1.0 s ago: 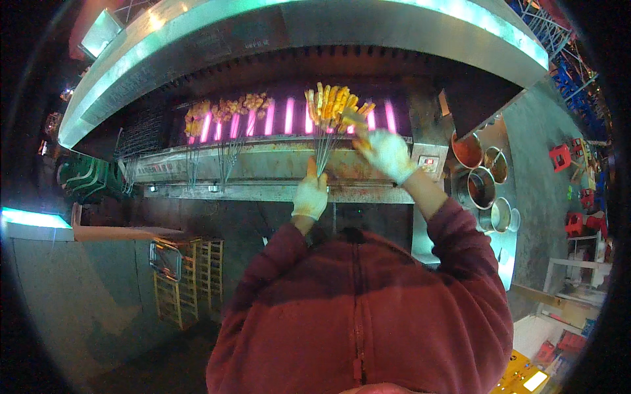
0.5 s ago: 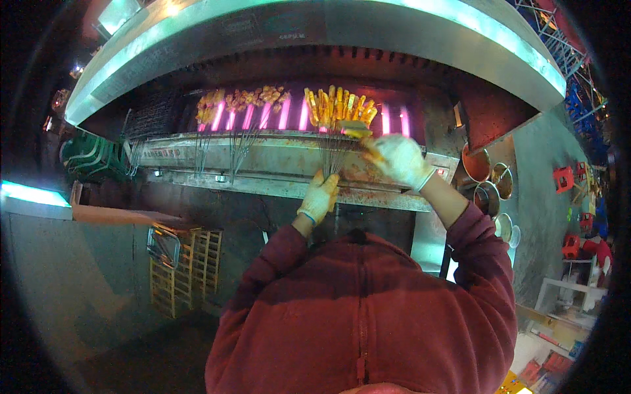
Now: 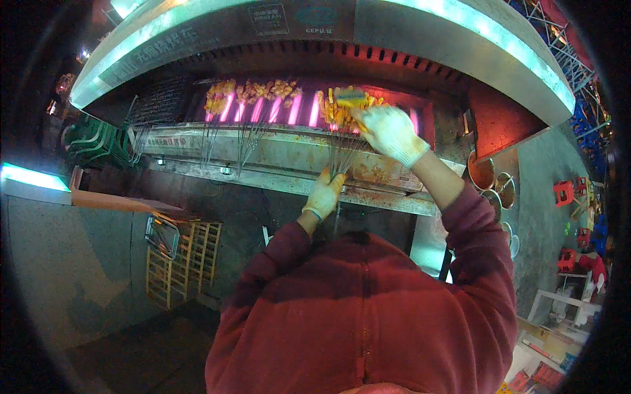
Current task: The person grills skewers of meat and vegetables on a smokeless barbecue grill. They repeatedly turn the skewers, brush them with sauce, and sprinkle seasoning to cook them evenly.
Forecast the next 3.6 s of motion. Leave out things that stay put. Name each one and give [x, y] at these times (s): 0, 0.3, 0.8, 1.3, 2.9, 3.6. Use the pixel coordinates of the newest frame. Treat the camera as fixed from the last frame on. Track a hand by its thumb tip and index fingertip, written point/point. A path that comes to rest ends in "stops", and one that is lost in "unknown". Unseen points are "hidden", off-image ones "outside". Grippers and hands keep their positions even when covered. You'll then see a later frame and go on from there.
bunch of yellow food skewers: [344, 117] [351, 116] [352, 117] [360, 117] [355, 115] [362, 111]
wide basting brush: [352, 101] [345, 134] [386, 106] [379, 110] [365, 87] [401, 90]
left hand: [343, 176]/[339, 177] [342, 176]/[336, 171] [341, 177]/[326, 160] [343, 177]/[335, 163] [342, 175]/[338, 163] [343, 178]/[341, 171]
right hand: [362, 126]/[356, 115] [355, 157]/[354, 145] [386, 129]/[389, 119] [382, 138]/[380, 124] [368, 112]/[368, 99] [395, 123]/[396, 110]

